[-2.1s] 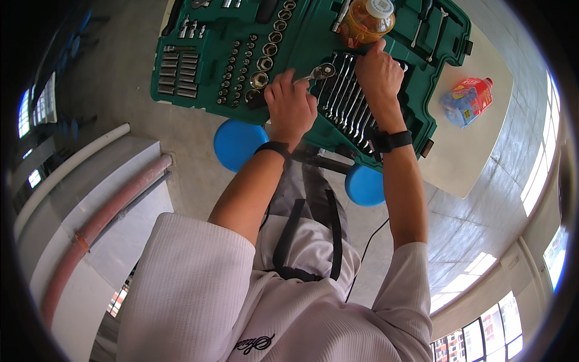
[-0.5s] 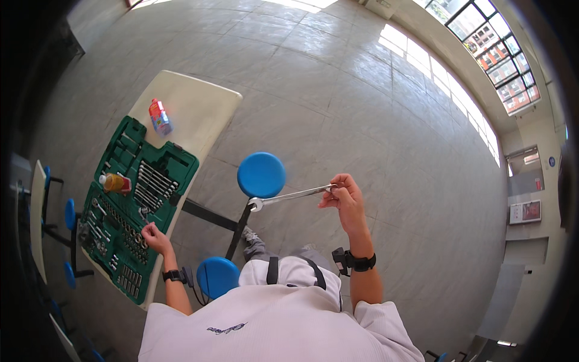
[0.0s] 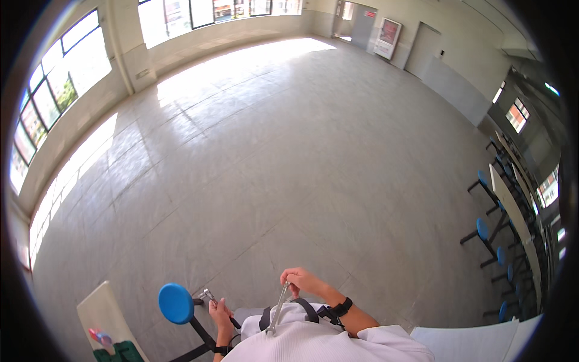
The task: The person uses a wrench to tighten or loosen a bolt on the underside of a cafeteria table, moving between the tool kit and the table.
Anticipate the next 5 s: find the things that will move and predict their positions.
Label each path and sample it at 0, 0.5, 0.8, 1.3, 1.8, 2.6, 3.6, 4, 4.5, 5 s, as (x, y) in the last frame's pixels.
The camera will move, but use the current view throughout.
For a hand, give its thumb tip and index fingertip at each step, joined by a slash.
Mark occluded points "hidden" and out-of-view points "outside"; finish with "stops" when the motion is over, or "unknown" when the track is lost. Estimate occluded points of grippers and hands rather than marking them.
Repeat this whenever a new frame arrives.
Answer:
ratchet wrench with black handle: (222, 309) (324, 216) (410, 169) (444, 150) (453, 141) (468, 133) (450, 131) (460, 140) (478, 164) (501, 184)
silver combination wrench: (280, 306) (415, 270) (438, 260) (449, 185) (464, 175) (477, 165) (476, 173) (485, 178) (480, 187) (491, 204)
left hand: (222, 301)/(218, 306) (329, 204)/(335, 211) (412, 162)/(414, 164) (446, 154)/(451, 151) (454, 141)/(458, 142) (470, 135)/(472, 137) (451, 132)/(450, 131) (461, 143)/(460, 141) (477, 163)/(476, 161) (501, 185)/(501, 183)
right hand: (289, 280)/(284, 285) (412, 276)/(410, 274) (436, 267)/(434, 264) (445, 185)/(444, 191) (455, 149)/(452, 157) (478, 166)/(477, 168) (479, 174)/(477, 175) (487, 179)/(485, 180) (480, 185)/(480, 186) (489, 199)/(490, 200)

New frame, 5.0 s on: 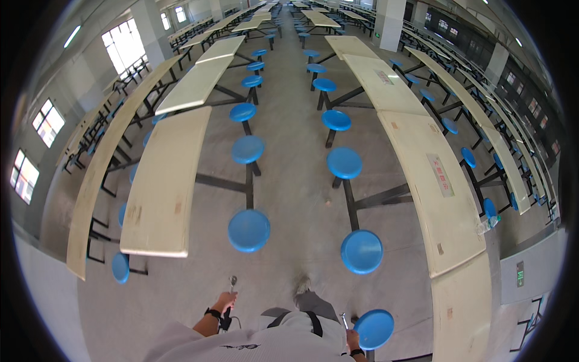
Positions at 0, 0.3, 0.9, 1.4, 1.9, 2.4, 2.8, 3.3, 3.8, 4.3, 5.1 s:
ratchet wrench with black handle: (231, 295) (240, 287) (257, 174) (259, 163) (264, 126) (262, 100) (260, 86) (259, 79) (246, 71) (241, 70) (259, 66)
silver combination wrench: (346, 327) (357, 269) (351, 197) (335, 135) (319, 112) (307, 90) (292, 75) (286, 71) (280, 67) (273, 63) (273, 74)
left hand: (234, 291)/(232, 297) (245, 289)/(241, 295) (261, 176)/(259, 182) (263, 166)/(260, 170) (270, 130)/(269, 132) (265, 98)/(264, 103) (262, 85)/(261, 89) (263, 77)/(261, 81) (249, 68)/(248, 72) (245, 68)/(243, 70) (262, 65)/(261, 67)
right hand: (340, 339)/(343, 335) (356, 276)/(355, 277) (346, 198)/(346, 202) (327, 129)/(328, 132) (323, 109)/(324, 112) (303, 89)/(304, 92) (291, 72)/(292, 75) (276, 69)/(277, 71) (270, 68)/(272, 70) (277, 59)/(279, 61) (275, 73)/(275, 73)

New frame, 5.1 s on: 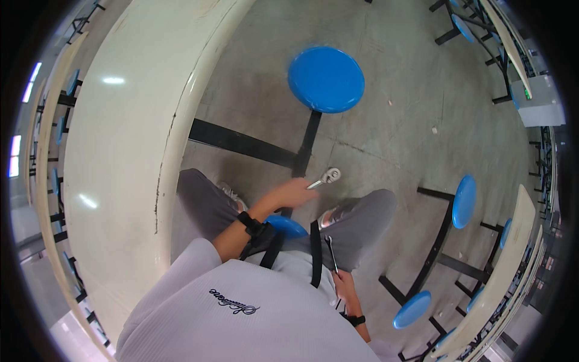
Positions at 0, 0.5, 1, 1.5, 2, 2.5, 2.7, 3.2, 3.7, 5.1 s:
ratchet wrench with black handle: (307, 188) (269, 192) (266, 191) (267, 191) (267, 192) (268, 191) (269, 191) (273, 193) stops
silver combination wrench: (334, 260) (324, 215) (300, 186) (299, 185) (302, 182) (297, 185) (298, 187) (300, 188) (299, 186) (302, 184)
left hand: (319, 202)/(309, 207) (276, 183)/(277, 191) (267, 180)/(267, 185) (267, 179)/(268, 184) stops
right hand: (337, 279)/(336, 286) (327, 234)/(326, 239) (298, 190)/(295, 196) (300, 184)/(298, 189) (301, 182)/(299, 186) (298, 186)/(295, 190) (298, 190)/(295, 195) (299, 194)/(296, 199) (299, 190)/(295, 196) (304, 177)/(298, 180)

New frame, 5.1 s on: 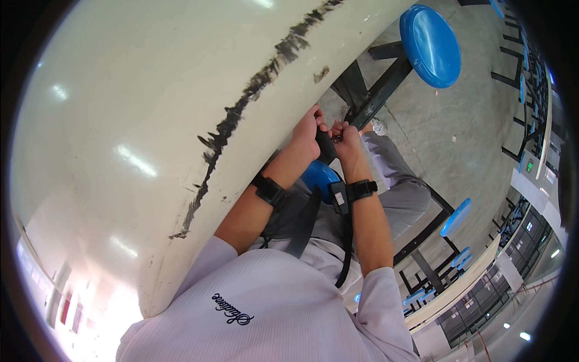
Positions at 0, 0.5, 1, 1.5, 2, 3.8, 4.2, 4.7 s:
ratchet wrench with black handle: (321, 135) (329, 127) (352, 155) (411, 184) (400, 184) (391, 178) stops
silver combination wrench: (342, 129) (344, 134) (363, 142) (329, 119) (334, 125) (330, 135) (335, 137) (337, 137)
left hand: (320, 106)/(321, 114) (343, 119)/(340, 130) (353, 159)/(351, 147) (333, 125)/(337, 110) (342, 126)/(342, 115) (341, 124)/(339, 125) (344, 130)/(344, 128) (344, 130)/(342, 128)
right hand: (347, 123)/(341, 123) (348, 141)/(333, 147) (360, 141)/(350, 141) (431, 170)/(421, 175) (416, 170)/(410, 175) (402, 163)/(393, 163) stops

